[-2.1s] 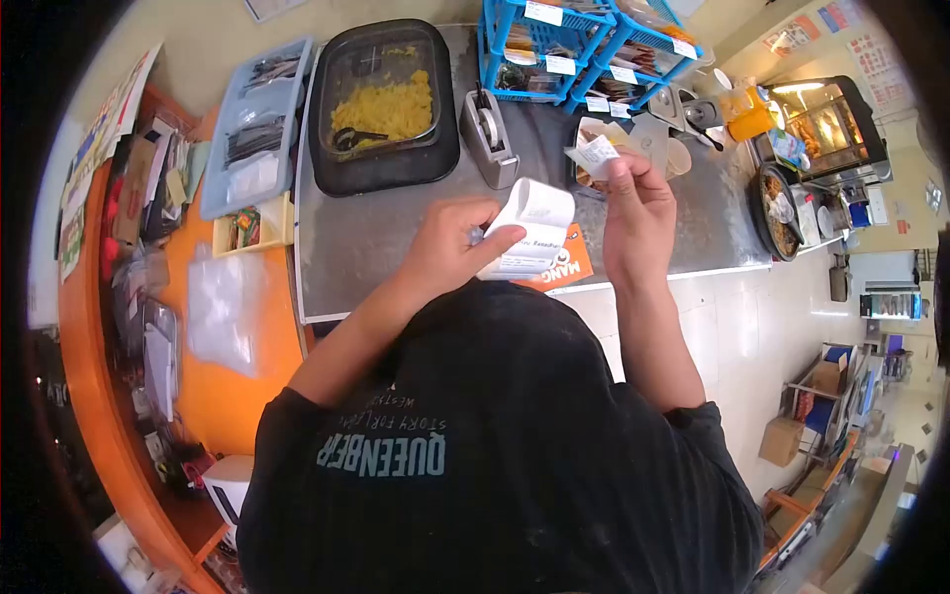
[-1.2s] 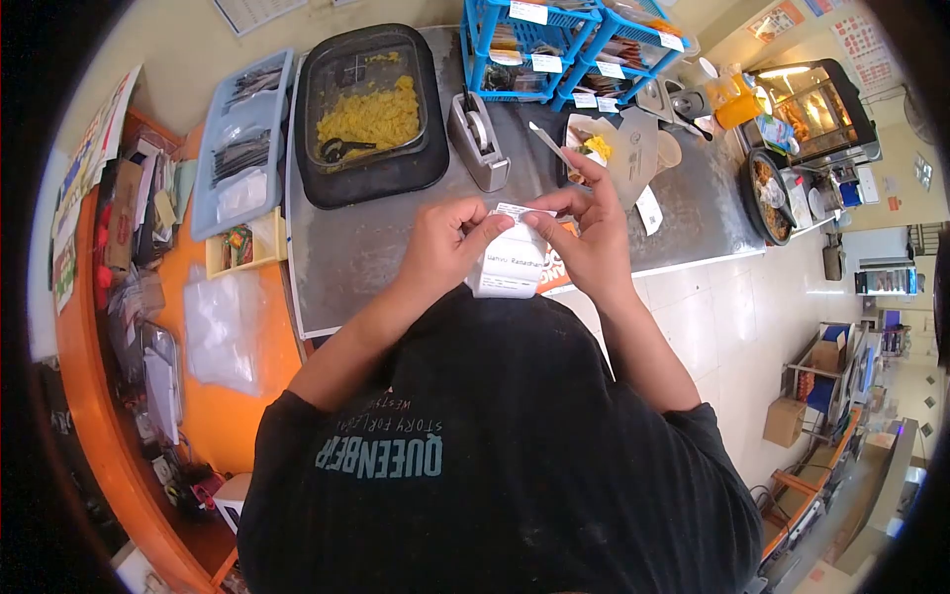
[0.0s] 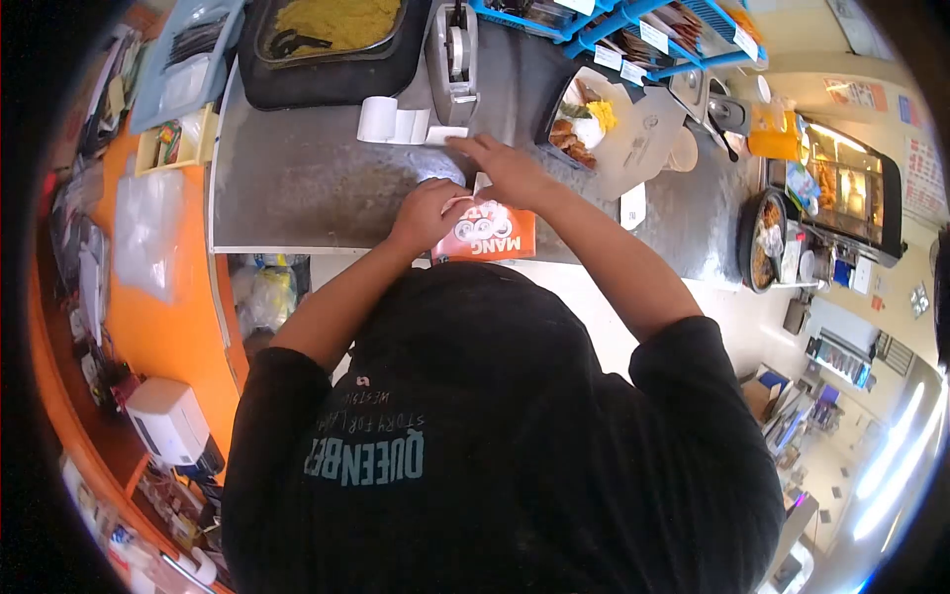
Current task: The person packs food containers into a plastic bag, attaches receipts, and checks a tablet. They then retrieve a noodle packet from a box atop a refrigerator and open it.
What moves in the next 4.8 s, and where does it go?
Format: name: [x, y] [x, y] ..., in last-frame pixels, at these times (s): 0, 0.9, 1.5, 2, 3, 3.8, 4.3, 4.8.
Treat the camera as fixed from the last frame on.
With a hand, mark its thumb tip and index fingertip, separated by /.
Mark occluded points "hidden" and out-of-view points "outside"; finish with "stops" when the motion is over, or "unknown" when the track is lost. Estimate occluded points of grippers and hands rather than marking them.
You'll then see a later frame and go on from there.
orange Mang Katsu food box: [485, 229] [465, 224] [391, 220] stops
orange Mang Katsu food box: [585, 122] [585, 122] [554, 163] [520, 193] [543, 188] [539, 181] [537, 175] [532, 182]
small white sticker label: [445, 135] [714, 110] [586, 173] [616, 163] [639, 178] [626, 168] [630, 145] [617, 146]
small white sticker label: [481, 190] [426, 193] [390, 196] stops
left hand: [466, 206]/[464, 198] [453, 203]/[439, 199] [535, 219]/[542, 203] [496, 196]/[489, 179] [518, 209]/[501, 173] [532, 178]/[502, 195] [513, 168]/[486, 189] [513, 169]/[490, 146]
right hand: [475, 190]/[452, 145] [685, 166]/[714, 125] [600, 222]/[601, 185] [595, 200]/[621, 172] [604, 219]/[635, 188] [608, 186]/[621, 178] [611, 180]/[632, 158] [593, 187]/[619, 157]

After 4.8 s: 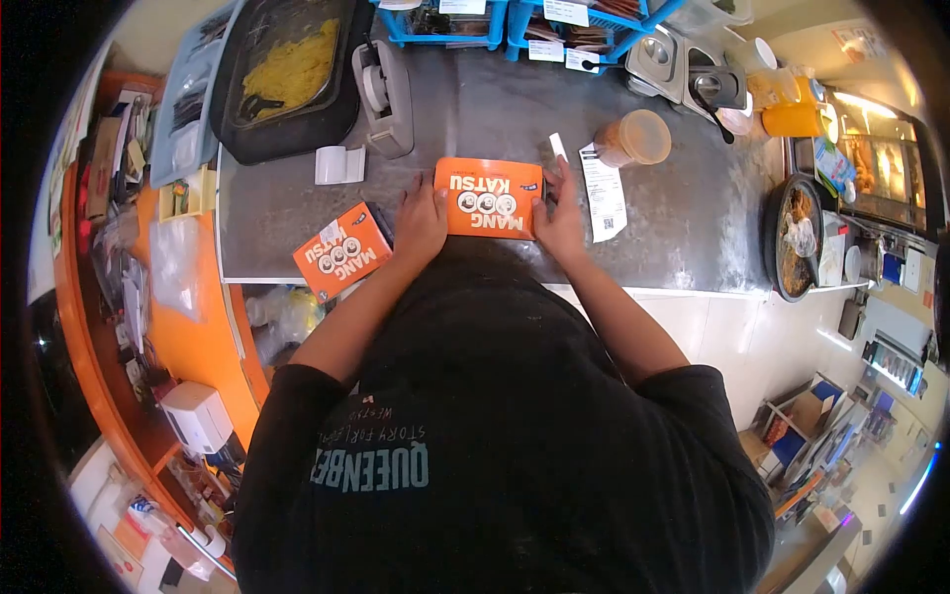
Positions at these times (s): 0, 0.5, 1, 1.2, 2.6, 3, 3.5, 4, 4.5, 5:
orange Mang Katsu food box: [488, 199] [485, 241] [482, 238] [482, 241] [504, 240] [513, 239] [481, 227] [356, 192] [315, 204] [338, 224]
small white sticker label: [558, 147] [524, 178] [529, 171] [525, 164] [477, 220] [495, 223] hidden hidden hidden hidden
left hand: [442, 193]/[423, 172] [454, 225]/[454, 214] [445, 204]/[452, 206] [445, 203]/[449, 204] [463, 226]/[463, 209] [465, 228]/[467, 210] [323, 254]/[301, 235] [192, 259]/[182, 250] [179, 265]/[180, 261] [177, 274]/[171, 266]
right hand: [537, 198]/[562, 160] [524, 220]/[534, 185] [525, 208]/[540, 178] [523, 206]/[530, 177] [476, 202]/[470, 193] [491, 201]/[487, 188] [491, 271]/[454, 219] [309, 288]/[265, 235] [227, 304]/[194, 255] [211, 296]/[184, 242]

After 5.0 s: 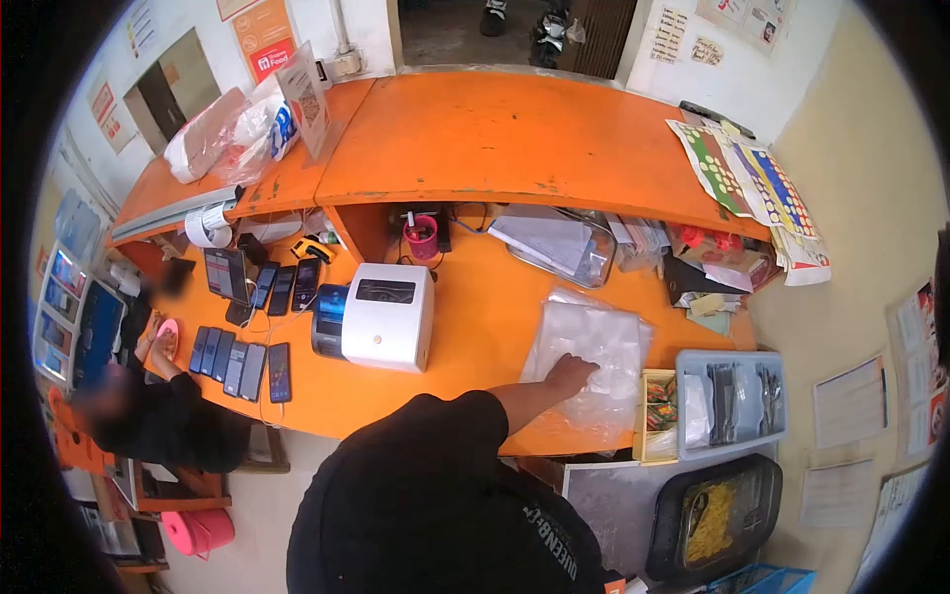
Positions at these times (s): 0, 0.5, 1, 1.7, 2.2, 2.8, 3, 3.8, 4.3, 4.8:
clear plastic bag: [589, 356] [594, 365] [613, 457] [610, 396] [607, 352] [647, 504] [645, 536] [574, 592] outside outside
left hand: [584, 383]/[593, 370] [619, 343]/[626, 341] [675, 433]/[686, 415] [513, 467]/[556, 357] [539, 379]/[545, 370] [617, 467]/[651, 471] [639, 517]/[663, 495] outside outside outside
right hand: [600, 567]/[654, 546] [627, 573]/[682, 552] [612, 445]/[647, 420] [551, 373]/[552, 356] [679, 330]/[666, 331] [692, 546]/[690, 534] [680, 578]/[678, 569] outside outside outside

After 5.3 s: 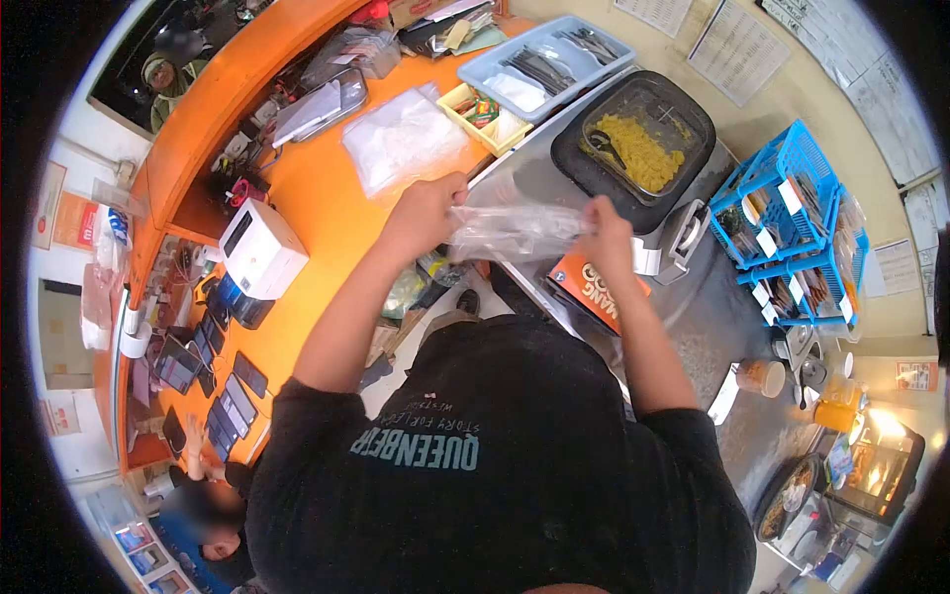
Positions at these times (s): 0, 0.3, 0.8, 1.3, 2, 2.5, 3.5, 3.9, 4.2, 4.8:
clear plastic bag: [520, 233] [520, 214] [539, 194] [486, 214] [492, 203] [499, 219] [489, 176] [464, 200] [474, 196] [493, 175]
left hand: [460, 215]/[452, 205] [459, 179]/[468, 184] [472, 175]/[482, 163] [437, 173]/[455, 157] [522, 225]/[537, 217] [479, 251]/[494, 240] [449, 206]/[477, 192] [384, 200]/[407, 200] [408, 152]/[418, 134] [424, 158]/[434, 165]
right hand: [575, 231]/[588, 211] [584, 257]/[603, 237] [611, 228]/[617, 206] [514, 261]/[522, 253] [552, 177]/[559, 173] [518, 245]/[532, 238] [539, 148]/[544, 129] [536, 242]/[535, 220] [540, 241]/[538, 216] [611, 276]/[624, 221]

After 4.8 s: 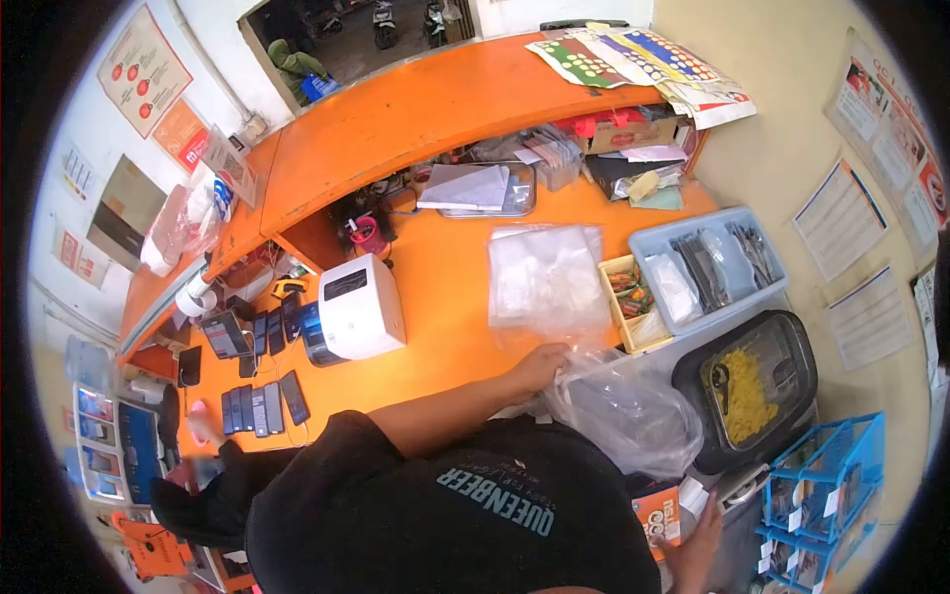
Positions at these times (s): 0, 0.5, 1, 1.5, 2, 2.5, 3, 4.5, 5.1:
orange Mang Katsu food box: [643, 528] [643, 528] [643, 528] [643, 528] [643, 528] [644, 508] [672, 423] [603, 395] [607, 389]
orange Mang Katsu food box: [658, 521] [657, 515] [726, 503] [644, 384] [591, 384] [601, 388] [601, 388] hidden hidden
clear plastic bag: [623, 413] [625, 417] [618, 417] [619, 431] [623, 412] [626, 402] [601, 392] [610, 392] [639, 387]
left hand: [572, 360]/[576, 367] [569, 384]/[574, 358] [585, 366]/[584, 362] [615, 341]/[625, 354] [591, 337]/[599, 335] [578, 328]/[589, 337] [588, 341]/[594, 349] [570, 348]/[568, 296] [554, 374]/[550, 328]
right hand: [662, 534]/[700, 496] [635, 537]/[681, 504] [687, 528]/[765, 490] [617, 421]/[677, 386] [607, 407]/[611, 369] [632, 539]/[664, 495] [669, 454]/[682, 411] [640, 436]/[657, 391] [666, 299]/[669, 292]

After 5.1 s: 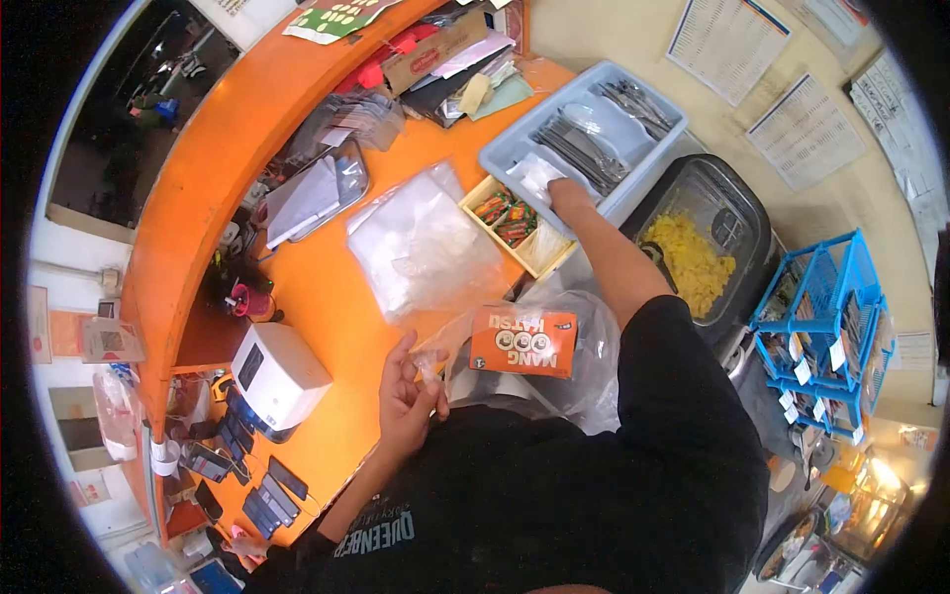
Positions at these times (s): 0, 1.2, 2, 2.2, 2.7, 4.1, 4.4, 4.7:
orange Mang Katsu food box: [524, 342] [524, 342] [524, 342] [524, 342] [524, 342] [521, 349] [534, 388] [576, 412]
orange Mang Katsu food box: hidden hidden hidden hidden hidden hidden [528, 414] [560, 436]
clear plastic bag: [534, 353] [521, 366] [521, 366] [521, 366] [521, 366] [527, 380] [550, 428] [592, 459]
thin white plastic glove: [534, 175] [525, 248] [559, 272] [557, 254] [652, 231] [554, 392] [550, 425] [593, 460]
thin white plastic glove: hidden [477, 211] [549, 243] [548, 227] [558, 168] [583, 177] stops
left hand: [435, 383]/[409, 333] [457, 269]/[461, 243] [515, 253]/[518, 246] [502, 234]/[507, 237] [519, 119]/[518, 124] [438, 334]/[444, 315] [471, 364]/[483, 309] [552, 431]/[588, 369]
right hand: [553, 201]/[553, 192] [579, 214]/[566, 193] [615, 232]/[597, 239] [619, 221]/[601, 225] [710, 222]/[693, 220] [639, 373]/[650, 344] [630, 435]/[688, 391] [646, 459]/[698, 407]

